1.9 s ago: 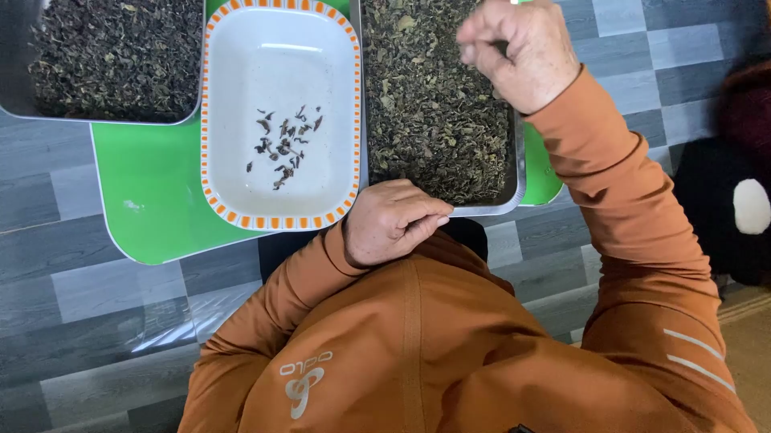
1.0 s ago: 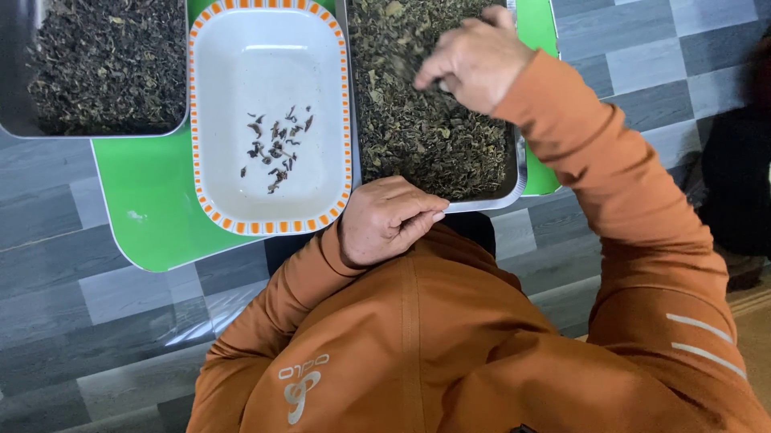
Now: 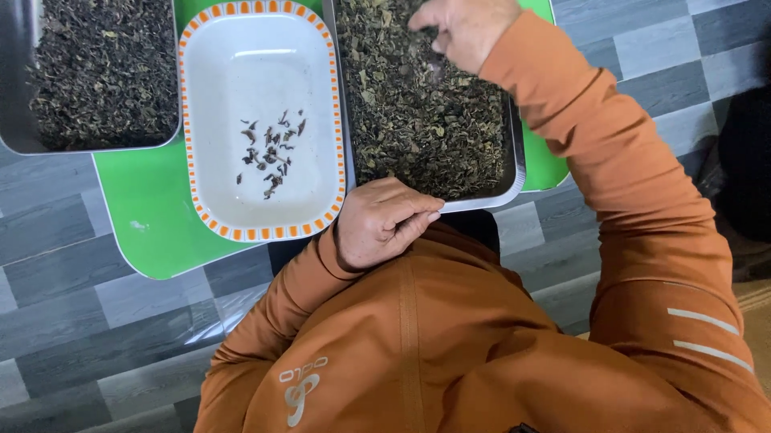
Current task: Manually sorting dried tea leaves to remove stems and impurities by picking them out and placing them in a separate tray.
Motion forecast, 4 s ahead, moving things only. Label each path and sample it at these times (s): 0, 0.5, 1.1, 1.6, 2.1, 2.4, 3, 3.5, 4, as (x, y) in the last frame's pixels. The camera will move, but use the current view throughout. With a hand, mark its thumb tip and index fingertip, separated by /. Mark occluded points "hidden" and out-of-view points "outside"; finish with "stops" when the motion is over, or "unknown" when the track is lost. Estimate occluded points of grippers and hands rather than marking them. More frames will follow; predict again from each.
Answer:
right hand: (440, 40)/(412, 29) (411, 73)/(416, 69) (436, 43)/(427, 43) (444, 32)/(438, 34) (441, 49)/(444, 44) (450, 53)/(457, 59) (493, 44)/(482, 51) (504, 86)/(456, 90) (488, 62)/(491, 75)

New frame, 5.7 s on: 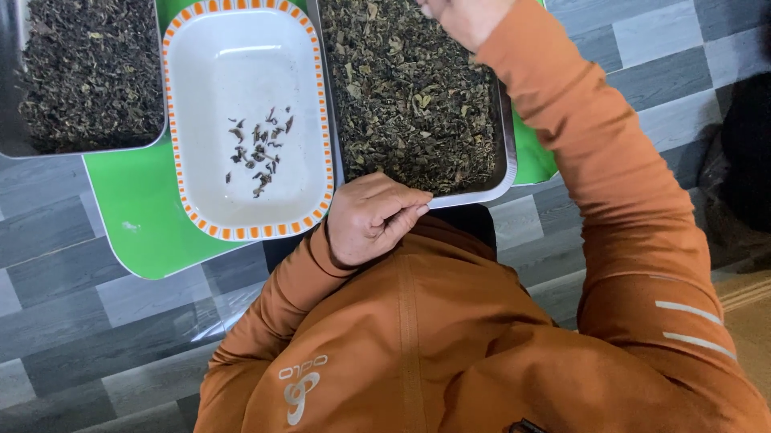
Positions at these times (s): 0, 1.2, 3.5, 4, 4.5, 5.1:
right hand: (433, 22)/(429, 24) (370, 90)/(370, 90) unknown

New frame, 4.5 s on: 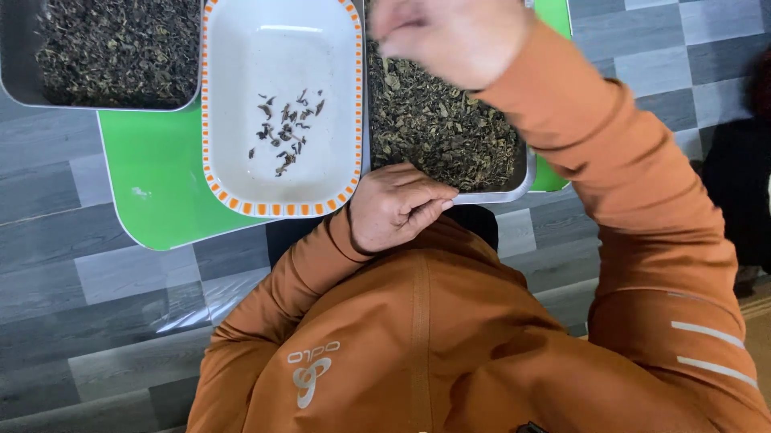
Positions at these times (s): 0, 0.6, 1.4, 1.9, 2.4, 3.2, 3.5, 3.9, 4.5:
left hand: (450, 201)/(456, 195) (447, 201)/(452, 197) (447, 197)/(454, 193) (456, 195)/(462, 189) (468, 171)/(462, 131) (442, 163)/(446, 150) (437, 159)/(448, 159) (434, 155)/(450, 154) (436, 154)/(449, 146)
right hand: (367, 57)/(363, 49) (368, 55)/(375, 42) (468, 59)/(456, 55) (485, 53)/(491, 57) (455, 108)/(465, 85) (500, 82)/(500, 86) (507, 85)/(507, 88) (497, 87)/(507, 87) (471, 74)/(478, 72)

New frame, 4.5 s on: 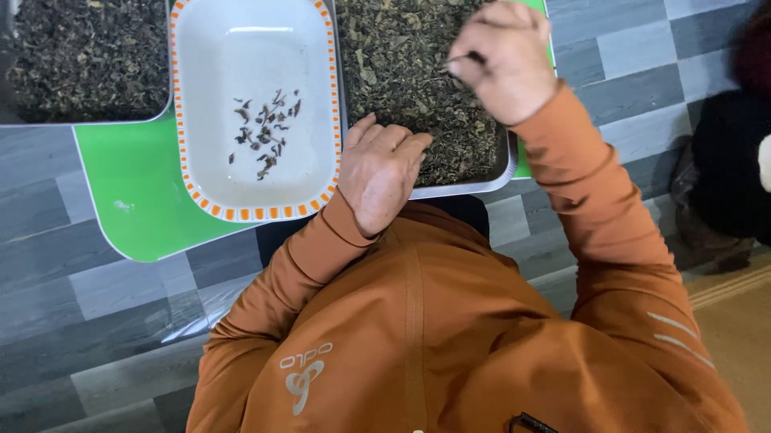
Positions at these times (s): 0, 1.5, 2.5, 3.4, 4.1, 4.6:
left hand: (418, 146)/(430, 137) (378, 108)/(384, 92) (420, 114)/(423, 96) (414, 149)/(427, 149) (407, 151)/(424, 148) (418, 134)/(433, 120)
right hand: (449, 62)/(455, 60) (455, 122)/(435, 117) (470, 105)/(468, 103) (453, 128)/(441, 119) (441, 113)/(445, 111) (471, 91)/(467, 89)

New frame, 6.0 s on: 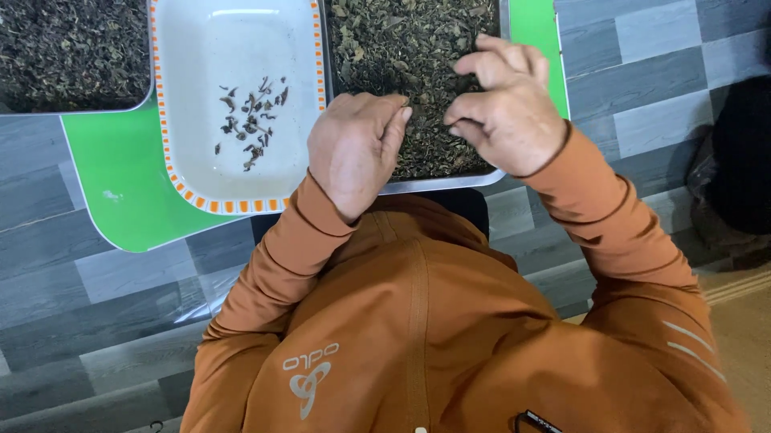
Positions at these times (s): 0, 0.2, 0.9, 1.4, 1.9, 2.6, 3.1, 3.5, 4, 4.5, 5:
small dark clump of dried tea bits: hidden hidden hidden (423, 136) (418, 127) (417, 125) (413, 126) (418, 136) (416, 118) stops
small tea stem: hidden hidden hidden hidden hidden (433, 112) (435, 87) (284, 78) stops
left hand: (406, 110)/(405, 104) (393, 100)/(394, 95) (378, 102)/(381, 89) (365, 85)/(432, 95) (334, 78)/(421, 76) (330, 79)/(419, 75) (329, 82)/(415, 81) (349, 92)/(413, 106) (320, 85)/(413, 64) (314, 82)/(409, 59) (308, 79)/(402, 52)
right hand: (453, 123)/(453, 120) (458, 133)/(446, 112) (424, 128)/(430, 121) (434, 109)/(427, 107) (425, 134)/(431, 124) (430, 123)/(435, 119) (429, 84)/(429, 87) (284, 61)/(277, 65) (432, 96)/(437, 88) (417, 100)/(429, 104) (413, 112)/(411, 113)

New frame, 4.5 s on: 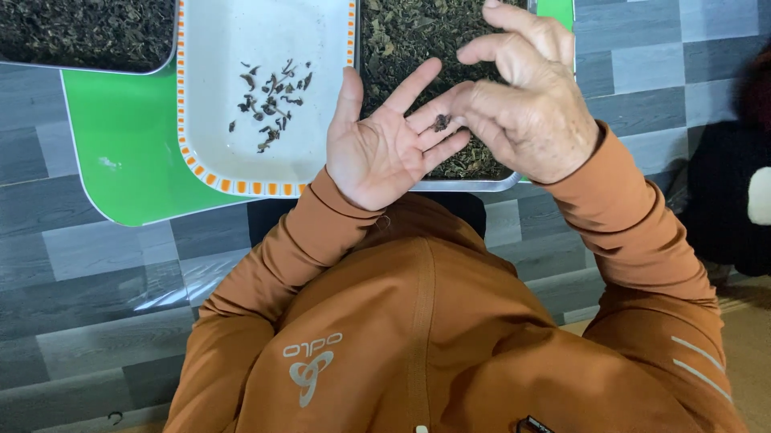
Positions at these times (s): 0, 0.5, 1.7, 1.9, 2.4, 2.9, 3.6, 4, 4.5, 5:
small dark clump of dried tea bits: (441, 121) (441, 124) (437, 130) (441, 131) (431, 127) (430, 130) (435, 136) (426, 135) hidden hidden
left hand: (349, 72)/(439, 62) (345, 68)/(435, 55) (355, 74)/(438, 68) (354, 74)/(437, 67) (344, 73)/(433, 57) (350, 74)/(439, 59) (372, 77)/(446, 80) (371, 81)/(433, 83) (408, 81)/(427, 32) (437, 107)/(440, 96)
right hand: (451, 102)/(460, 107) (444, 113)/(443, 114) (423, 46)/(459, 65) (334, 35)/(344, 46) (442, 139)/(447, 124) (455, 113)/(455, 108) (397, 53)/(393, 57) (330, 47)/(334, 40) (489, 128)/(494, 124) (447, 160)/(463, 140)

